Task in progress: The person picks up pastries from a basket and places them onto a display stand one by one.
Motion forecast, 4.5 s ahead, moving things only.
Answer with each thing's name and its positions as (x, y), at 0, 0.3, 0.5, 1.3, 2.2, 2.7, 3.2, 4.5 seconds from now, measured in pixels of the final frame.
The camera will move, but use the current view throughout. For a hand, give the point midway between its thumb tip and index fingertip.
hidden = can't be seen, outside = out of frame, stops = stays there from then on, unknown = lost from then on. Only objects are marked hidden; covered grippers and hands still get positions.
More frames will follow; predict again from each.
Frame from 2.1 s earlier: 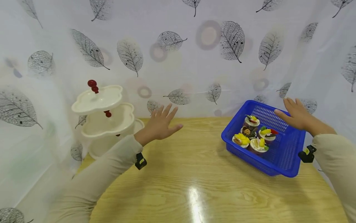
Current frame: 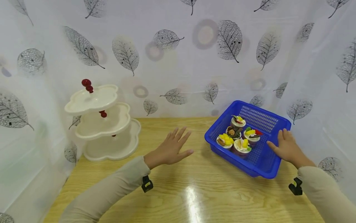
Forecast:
blue plastic basket: (249, 141) (241, 142) (235, 143) (210, 148) (203, 149) (188, 149) (175, 148) (172, 146)
pink cake with red, yellow and chocolate toppings: (238, 123) (231, 124) (226, 125) (203, 128) (199, 129) (185, 130) (174, 129) (172, 128)
pink cake with mango cubes and biscuit: (225, 142) (218, 143) (212, 145) (185, 150) (180, 151) (166, 155) (155, 154) (153, 153)
pink cake with yellow fruit and green garnish: (242, 148) (235, 149) (229, 150) (202, 155) (197, 156) (184, 158) (173, 156) (170, 155)
right hand: (275, 136) (267, 136) (262, 137) (233, 135) unknown

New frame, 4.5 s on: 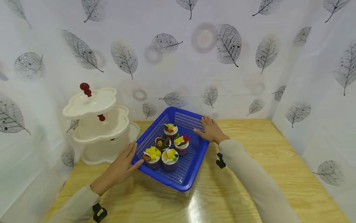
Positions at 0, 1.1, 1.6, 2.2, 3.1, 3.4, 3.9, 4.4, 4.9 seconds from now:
pink cake with red, yellow and chocolate toppings: (171, 131) (172, 131) (172, 131) (172, 131) (173, 132) (174, 131) (173, 128) (171, 121) (160, 116)
left hand: (139, 153) (167, 117) (168, 125) (168, 129) (173, 133) (173, 133) (172, 127) (169, 119) (157, 111)

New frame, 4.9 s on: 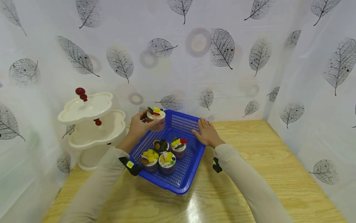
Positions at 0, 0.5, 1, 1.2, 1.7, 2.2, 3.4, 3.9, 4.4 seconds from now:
pink cake with red, yellow and chocolate toppings: (156, 118) (137, 110) (109, 99) (99, 97) (90, 99) (94, 101) stops
left hand: (153, 114) (134, 107) (106, 96) (96, 93) (88, 94) (92, 98) (84, 105) (113, 126) (147, 150)

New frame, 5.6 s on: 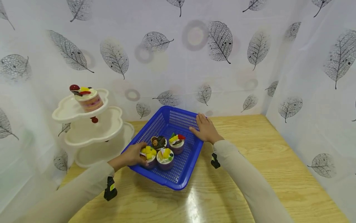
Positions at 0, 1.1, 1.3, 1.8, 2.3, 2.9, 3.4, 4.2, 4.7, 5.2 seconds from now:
pink cake with mango cubes and biscuit: (148, 156) (147, 154) (144, 149) (128, 134) (101, 118) (58, 100) (60, 101) (62, 103) stops
left hand: (147, 155) (146, 152) (143, 147) (126, 131) (97, 116) (53, 95) unknown

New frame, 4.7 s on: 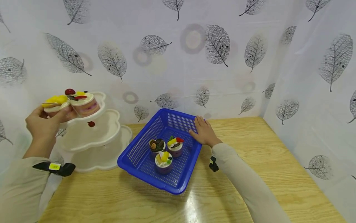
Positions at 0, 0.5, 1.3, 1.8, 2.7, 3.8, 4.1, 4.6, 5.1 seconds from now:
pink cake with yellow fruit and green garnish: (164, 162) (164, 162) (164, 162) (164, 162) (164, 162) (164, 161) (164, 162) (164, 163) (163, 153)
left hand: (59, 104) (56, 105) (51, 101) (108, 123) (158, 160) (163, 160) (163, 161) (163, 162) (162, 152)

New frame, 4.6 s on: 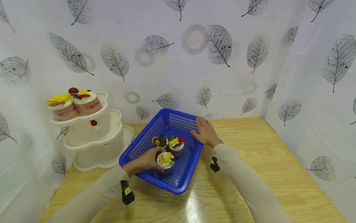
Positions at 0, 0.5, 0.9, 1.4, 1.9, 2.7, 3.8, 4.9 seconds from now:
pink cake with yellow fruit and green garnish: (165, 162) (164, 153) (155, 140) (130, 128) (116, 127) (104, 126) stops
left hand: (165, 162) (163, 152) (152, 138) (127, 126) (113, 125) (100, 123) (102, 126) (105, 133)

